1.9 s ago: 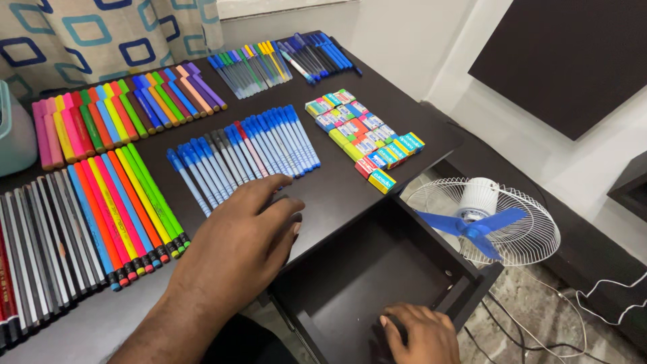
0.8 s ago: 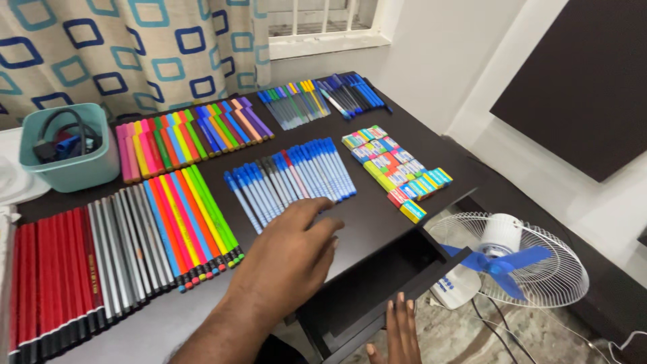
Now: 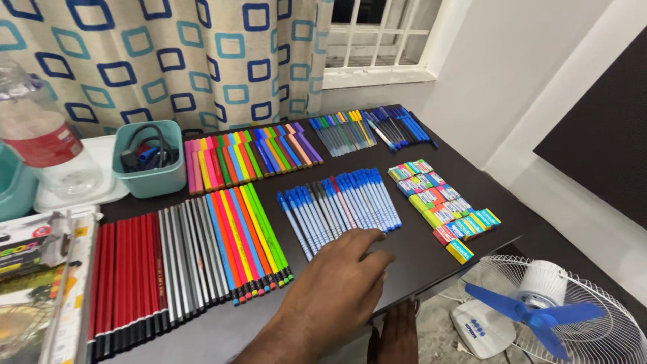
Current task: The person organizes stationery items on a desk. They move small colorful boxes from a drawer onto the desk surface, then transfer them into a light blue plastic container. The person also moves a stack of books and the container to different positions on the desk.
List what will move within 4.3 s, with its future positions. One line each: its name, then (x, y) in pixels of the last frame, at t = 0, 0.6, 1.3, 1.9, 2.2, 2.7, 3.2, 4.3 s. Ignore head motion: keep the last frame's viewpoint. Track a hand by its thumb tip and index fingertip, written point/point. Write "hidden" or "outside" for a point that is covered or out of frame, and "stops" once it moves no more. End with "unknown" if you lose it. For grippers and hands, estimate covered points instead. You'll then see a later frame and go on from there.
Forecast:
dark wooden desk drawer: (392, 306) (400, 303) outside stops
small light blue plastic container: (4, 170) (4, 170) (4, 170) (4, 170) (4, 170) (4, 170) outside outside
left hand: (381, 281)/(387, 259) (347, 300)/(354, 284) (289, 353)/(304, 329) outside outside outside outside outside
right hand: (376, 332)/(392, 299) (359, 346)/(371, 293) (333, 362)/(325, 344) (272, 263)/(284, 216) (275, 264)/(285, 219) (275, 257)/(287, 217) (270, 254)/(283, 216) (276, 256)/(281, 223)

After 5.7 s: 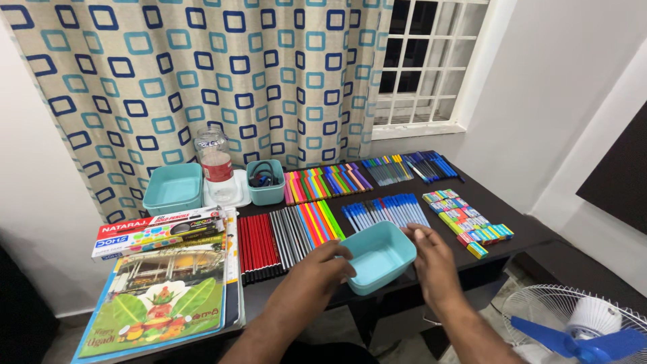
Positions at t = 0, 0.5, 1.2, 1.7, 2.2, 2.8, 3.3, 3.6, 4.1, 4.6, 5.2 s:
small light blue plastic container: (377, 257) (397, 252) (392, 253) (384, 252) (389, 254) (393, 253) (393, 252) (390, 250) stops
yellow and teal eraser box: (477, 250) (477, 250) (477, 250) (477, 250) (477, 250) (477, 250) (477, 250) (477, 250) (477, 250) (468, 247) (418, 233)
left hand: (345, 281)/(351, 274) (358, 268)/(378, 253) (360, 281)/(380, 242) (364, 279)/(369, 231) (375, 282)/(371, 230) (386, 282)/(377, 234) (386, 284)/(377, 231) (382, 283)/(374, 233) (380, 279)/(369, 230) (380, 280)/(367, 234) (379, 280)/(363, 225)
right hand: (419, 233)/(408, 226) (435, 238)/(419, 231) (427, 242)/(415, 234) (423, 241)/(410, 235) (425, 242)/(412, 234) (426, 240)/(412, 234) (426, 241)/(415, 235) (427, 239)/(414, 233) (464, 250)/(467, 237) (470, 254)/(473, 246) (427, 240)/(424, 225)

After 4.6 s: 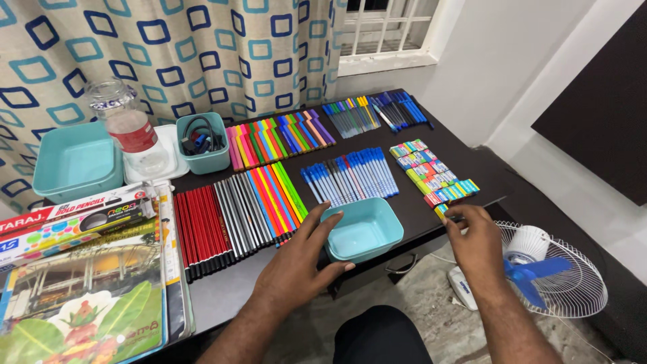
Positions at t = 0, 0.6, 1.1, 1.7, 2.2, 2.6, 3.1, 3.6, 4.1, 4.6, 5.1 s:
yellow and teal eraser box: (443, 212) (395, 209) (368, 218) (336, 229) stops
pair of teal and yellow eraser boxes: (468, 187) (468, 187) (468, 187) (468, 187) (468, 187) (468, 188) (468, 189) (469, 188) (472, 189) (482, 178) (355, 232)
right hand: (445, 221)/(449, 212) (404, 219)/(401, 202) (353, 234)/(343, 234) (356, 235)/(341, 232) (350, 236)/(345, 226) (450, 192)/(451, 180) (466, 191)/(474, 182) (473, 186)/(479, 178) (470, 194)/(476, 179) (479, 185)/(489, 169) (365, 243)/(350, 217)

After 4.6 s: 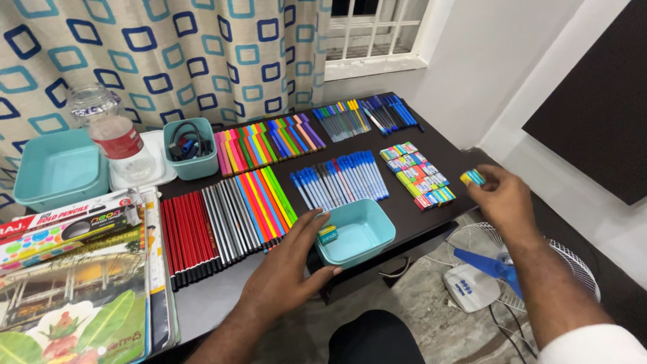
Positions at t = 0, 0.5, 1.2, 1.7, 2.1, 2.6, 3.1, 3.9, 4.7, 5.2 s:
pair of teal and yellow eraser boxes: (472, 179) (342, 235) (331, 245) (330, 245) (330, 244) (329, 244) (329, 245) (331, 248) (335, 251) (336, 252)
right hand: (469, 186)/(479, 170) (354, 245)/(340, 220) (342, 256)/(329, 239) (338, 237)/(334, 222) (334, 235)/(341, 227) (337, 244)/(348, 231) (339, 248)/(348, 247) (341, 252)/(348, 245) (342, 256)/(353, 240) (338, 254)/(345, 233)

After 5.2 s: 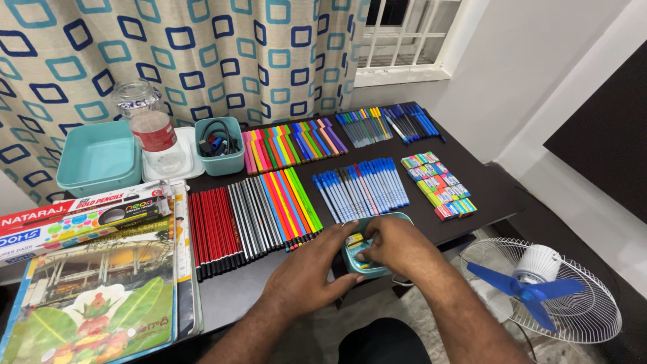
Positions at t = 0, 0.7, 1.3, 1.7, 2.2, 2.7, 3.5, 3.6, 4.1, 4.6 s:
small light blue plastic container: (375, 246) (382, 244) (377, 259) (368, 261) (368, 261) (376, 256) (373, 258) (371, 260) (379, 257) (379, 256)
yellow and teal eraser box: (355, 240) (355, 240) (355, 240) (355, 240) (355, 240) (355, 240) (374, 241) stops
left hand: (360, 283)/(353, 220) (358, 276)/(352, 216) (337, 259)/(353, 221) (335, 259)/(346, 219) (336, 255)/(348, 218) (347, 251)/(349, 217) stops
right hand: (360, 259)/(368, 238) (389, 227)/(392, 212) (397, 260)/(399, 244) (363, 252)/(348, 246) (362, 255)/(350, 242) (381, 249)/(373, 225) (371, 254)/(374, 227) (368, 255)/(375, 230) (447, 221)/(449, 209) (438, 228)/(442, 219)

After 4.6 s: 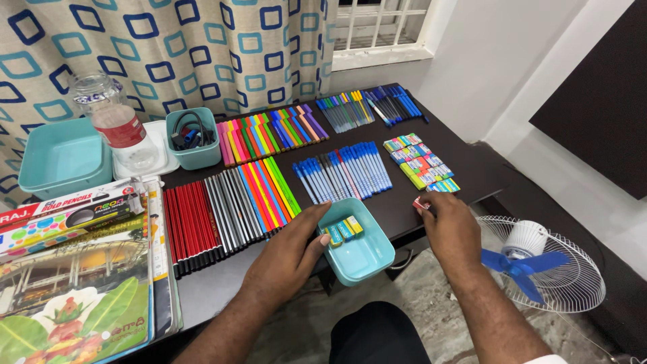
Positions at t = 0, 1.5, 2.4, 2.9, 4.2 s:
red and white eraser box: (421, 204) hidden hidden (323, 232) (323, 232)
right hand: (419, 209)/(423, 200) (342, 234)/(339, 226) (343, 243)/(334, 243) (393, 229)/(381, 217) (368, 227)/(369, 214)

